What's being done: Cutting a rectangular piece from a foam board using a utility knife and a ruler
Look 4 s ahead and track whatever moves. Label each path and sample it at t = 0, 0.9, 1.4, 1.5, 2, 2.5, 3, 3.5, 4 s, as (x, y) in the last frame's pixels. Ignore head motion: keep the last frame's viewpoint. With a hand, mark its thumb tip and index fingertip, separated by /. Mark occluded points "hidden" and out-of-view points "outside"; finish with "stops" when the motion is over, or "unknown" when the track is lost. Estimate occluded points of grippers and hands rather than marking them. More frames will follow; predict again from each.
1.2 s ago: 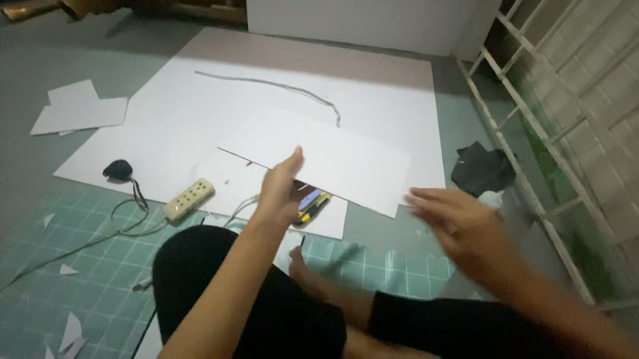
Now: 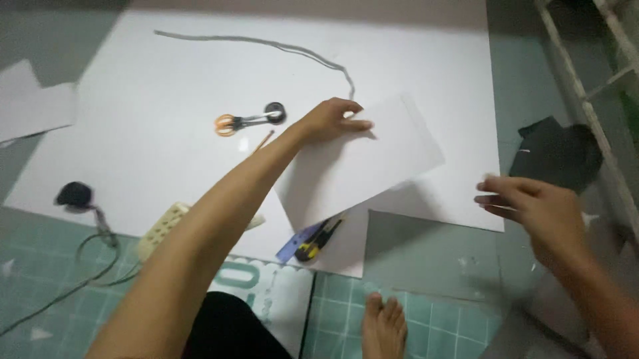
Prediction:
rectangular white foam board piece: (357, 162) (407, 135) (422, 106) stops
dark gray cloth: (557, 160) (539, 150) (524, 136) (513, 132) (503, 162) (514, 167) (522, 163) (521, 171) (523, 179)
tiny white scrap: (523, 151) (525, 130) (525, 122) (513, 122) (518, 133) (530, 132) stops
left hand: (368, 127)/(362, 115) (399, 122)/(396, 136) (403, 119)/(397, 101) (448, 113)/(444, 106) (516, 147)/(511, 142) (522, 137)/(516, 139) (530, 133)/(533, 131) (524, 139)/(531, 144) (513, 136)/(518, 141)
right hand: (495, 181)/(490, 184) (552, 152)/(545, 155) (540, 119)/(542, 137) (529, 118)/(532, 134) (533, 140)/(528, 151) (541, 147)/(532, 159) (543, 146)/(539, 158) (551, 153)/(542, 164) (560, 166)/(552, 177)

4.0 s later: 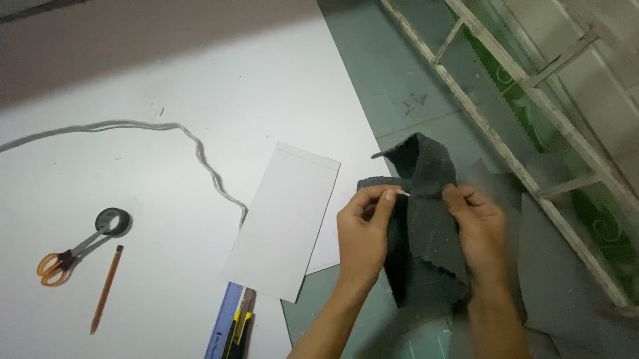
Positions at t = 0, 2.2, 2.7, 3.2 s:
dark gray cloth: (421, 221) (412, 179) (273, 214) (369, 154)
right hand: (451, 188)/(447, 201) (448, 180)/(437, 175) (274, 257)/(257, 239) (383, 161)/(385, 157)

